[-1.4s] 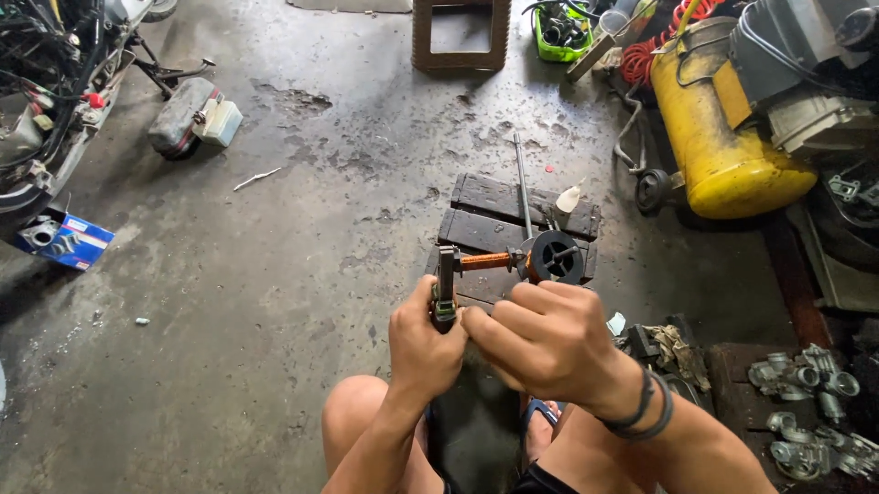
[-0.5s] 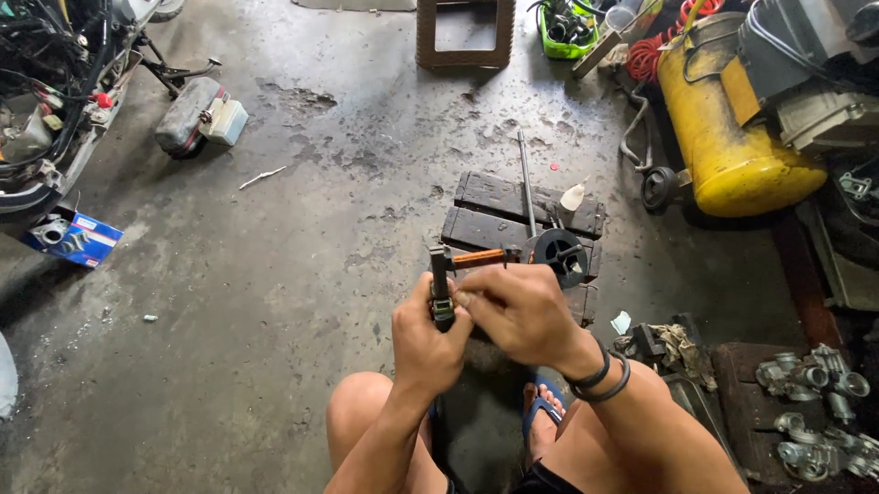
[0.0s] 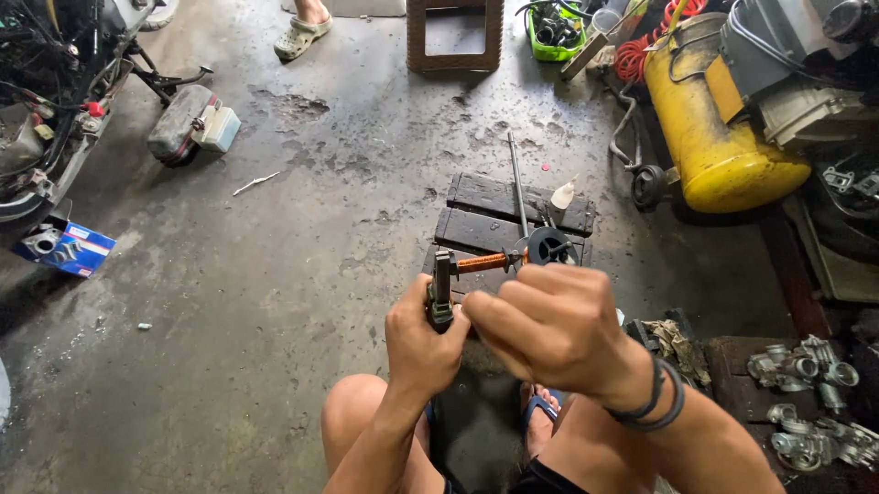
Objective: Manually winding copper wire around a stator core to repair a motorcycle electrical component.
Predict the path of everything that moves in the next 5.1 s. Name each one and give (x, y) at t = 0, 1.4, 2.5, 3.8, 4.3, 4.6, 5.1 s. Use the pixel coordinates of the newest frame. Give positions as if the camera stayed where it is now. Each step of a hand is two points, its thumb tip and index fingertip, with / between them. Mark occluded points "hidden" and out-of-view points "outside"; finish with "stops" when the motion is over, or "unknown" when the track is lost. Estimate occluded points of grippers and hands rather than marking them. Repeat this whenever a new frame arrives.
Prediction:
locking pliers with green and black handle: (441, 290) (444, 292) (455, 298) (455, 303) (443, 286) (455, 299) (439, 286)
copper-wound stator core: (481, 262) (486, 265) (481, 277) (501, 283) (485, 260) (501, 279) (478, 260)
thin copper wire strand: hidden hidden hidden (474, 259) (468, 298) (479, 256) (456, 293)
right hand: (476, 315)/(463, 308) (489, 290)/(475, 292) (502, 282)/(490, 282) (475, 232)/(467, 234) (480, 323)/(468, 319) (487, 228)/(480, 229) (459, 314)/(451, 310)

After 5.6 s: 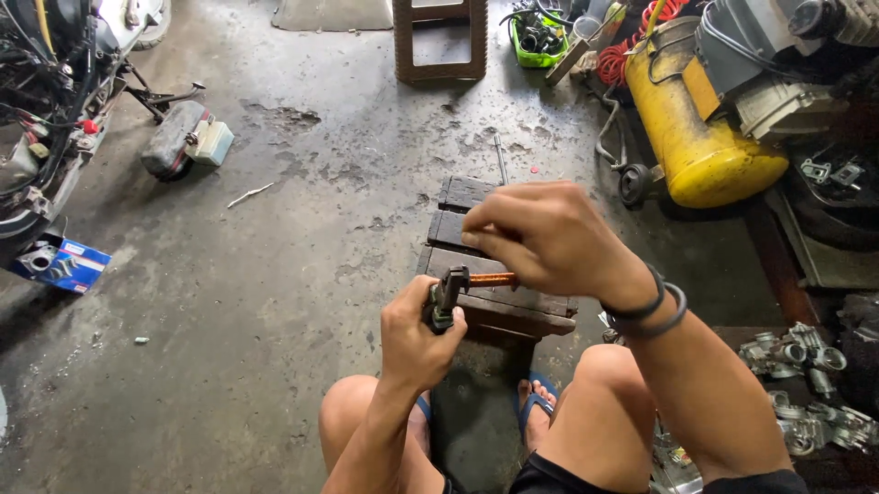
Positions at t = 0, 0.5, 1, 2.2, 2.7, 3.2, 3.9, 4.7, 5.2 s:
locking pliers with green and black handle: (448, 299) (437, 271) (442, 253) (458, 238) (458, 240) (445, 253) (444, 303) (422, 267) (431, 284)
copper-wound stator core: (492, 280) (471, 240) (469, 223) (492, 213) (492, 215) (482, 223) (495, 273) (458, 224) (473, 250)
thin copper wire strand: (467, 255) (452, 254) hidden hidden hidden (471, 251) (474, 254) (432, 255) (448, 221)
left hand: (456, 310)/(447, 302) (461, 291)/(453, 293) (463, 275)/(453, 281) (476, 279)/(453, 257) (468, 276)/(449, 244) (458, 287)/(449, 262) (450, 337)/(450, 314) (443, 302)/(435, 281) (446, 320)/(442, 300)
right hand: (472, 234)/(462, 234) (448, 263)/(443, 260) (462, 263)/(457, 260) (460, 260)/(472, 249) (455, 263)/(471, 250) (469, 273)/(470, 268) (476, 225)/(485, 229) (438, 281)/(440, 279) (447, 208)/(450, 206)

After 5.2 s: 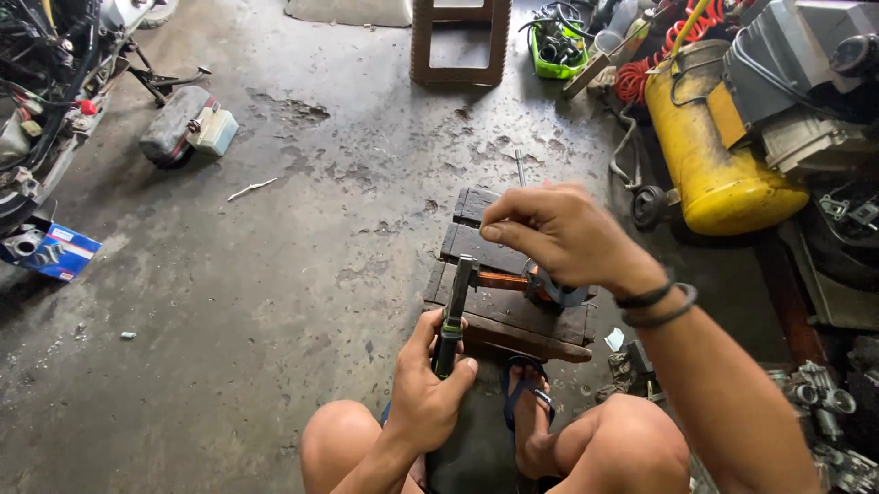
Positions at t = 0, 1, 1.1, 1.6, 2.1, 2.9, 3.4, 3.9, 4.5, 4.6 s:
copper-wound stator core: (501, 281) (482, 266) (483, 267) (482, 265) (484, 264) (485, 269) (481, 265) (490, 274) stops
thin copper wire strand: (482, 252) (464, 300) (462, 305) hidden hidden hidden hidden hidden hidden (473, 311)
left hand: (469, 356)/(465, 332) (459, 351)/(451, 329) (457, 350)/(451, 321) (461, 349)/(450, 327) (464, 352)/(455, 329) (463, 352)/(454, 330) (462, 349)/(452, 329) (468, 354)/(460, 333) (465, 355)/(457, 332) (462, 353)/(452, 328)
right hand: (483, 239)/(484, 235) (469, 312)/(461, 306) (470, 335)/(470, 327) (469, 318)/(467, 316) (485, 290)/(471, 285) (498, 322)/(482, 306) (470, 346)/(465, 336) (467, 310)/(474, 307) (477, 301)/(478, 306) (482, 350)/(482, 345)

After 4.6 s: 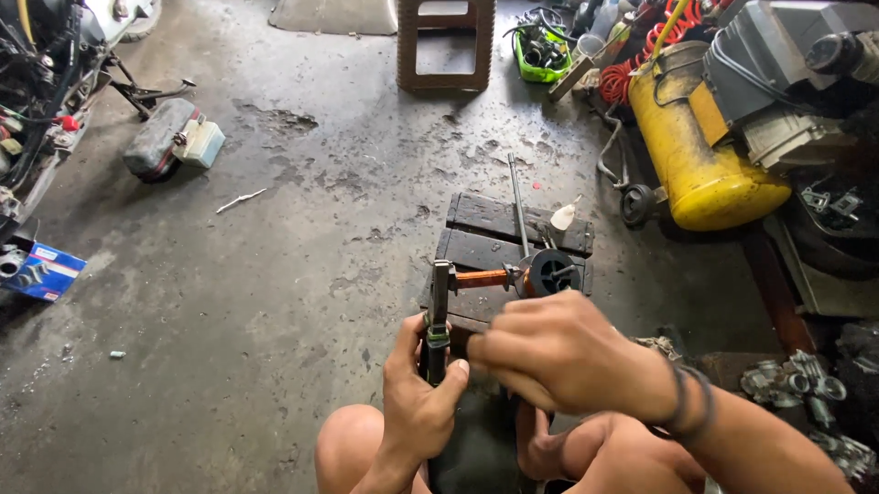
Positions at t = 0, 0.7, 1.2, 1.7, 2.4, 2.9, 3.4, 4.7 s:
locking pliers with green and black handle: (438, 322) (447, 330) (449, 329) (462, 338) (465, 336) (456, 329) (462, 338) (458, 339)
copper-wound stator core: (481, 279) (495, 288) (497, 286) (513, 299) (517, 299) (503, 287) (512, 299) (506, 298)
thin copper wire strand: (471, 318) (484, 332) hidden hidden (502, 266) (492, 325) hidden hidden
left hand: (461, 361)/(449, 335) (466, 366)/(460, 333) (469, 367)/(462, 338) (476, 370)/(473, 337) (478, 372)/(476, 336) (470, 363)/(465, 336) (478, 372)/(476, 337) (477, 372)/(474, 343)
right hand: (482, 358)/(481, 352) (501, 370)/(488, 364) (478, 334)/(481, 335) (497, 259)/(494, 253) (499, 246)/(500, 245) (495, 359)/(493, 353) (493, 271)/(494, 274) (489, 271)/(497, 275)

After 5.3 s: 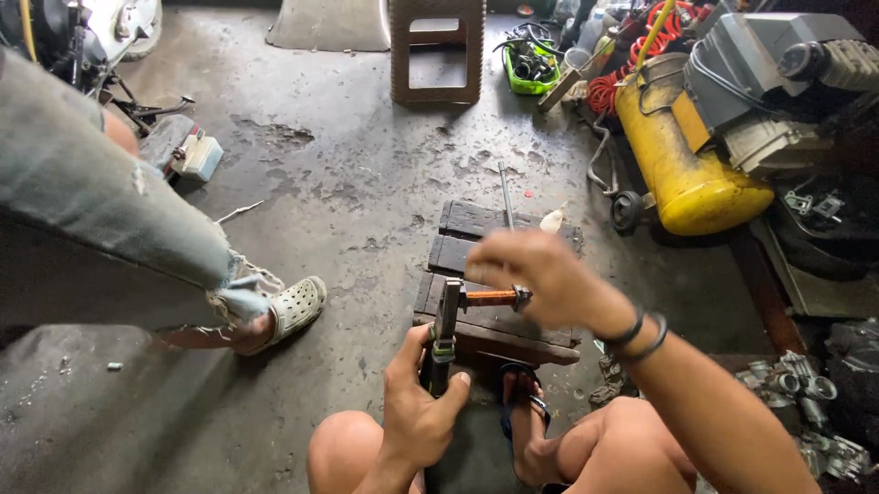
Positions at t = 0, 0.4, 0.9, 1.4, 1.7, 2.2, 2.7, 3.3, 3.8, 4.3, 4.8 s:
thin copper wire strand: hidden hidden hidden (470, 338) (488, 270) hidden hidden hidden (477, 346) hidden hidden
right hand: (469, 275)/(478, 280) (494, 277)/(489, 272) (499, 350)/(491, 352) (478, 370)/(480, 369) (490, 251)/(490, 249) (506, 286)/(502, 288) (505, 341)/(497, 338) (511, 348)/(506, 345) (488, 379)/(488, 372) (480, 339)/(476, 335) (482, 287)/(477, 287)

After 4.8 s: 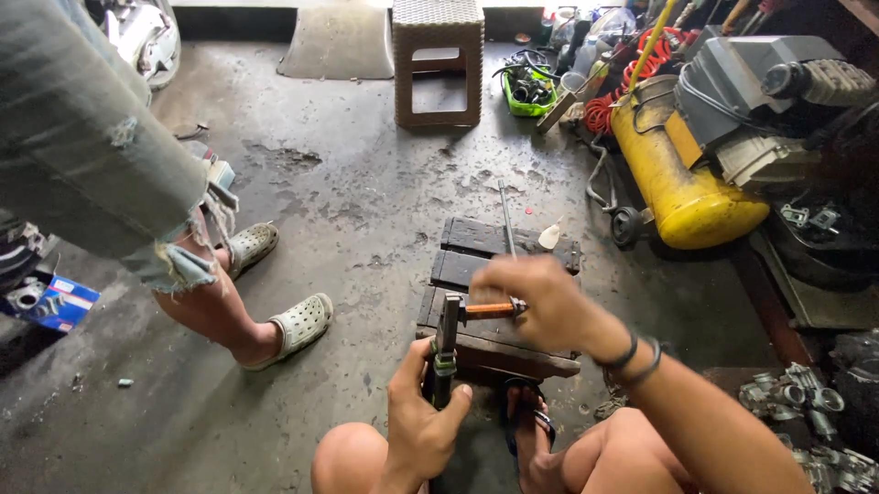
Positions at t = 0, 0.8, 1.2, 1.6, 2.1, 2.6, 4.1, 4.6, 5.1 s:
locking pliers with green and black handle: (446, 351) (442, 347) (445, 354) (451, 359) (444, 357) (438, 348) (454, 334) (455, 333) (442, 329)
copper-wound stator core: (489, 310) (484, 304) (489, 312) (498, 319) (482, 315) (479, 303) (494, 295) (491, 292) (478, 288)
thin copper wire strand: hidden (474, 345) (480, 319) (487, 288) hidden hidden hidden hidden hidden
right hand: (476, 297)/(472, 297) (491, 378)/(490, 373) (478, 287)/(473, 289) (492, 275)/(492, 273) (501, 329)/(494, 322) (488, 359)/(484, 353) (495, 262)/(483, 264) (497, 270)/(490, 269) (474, 282)/(471, 283)

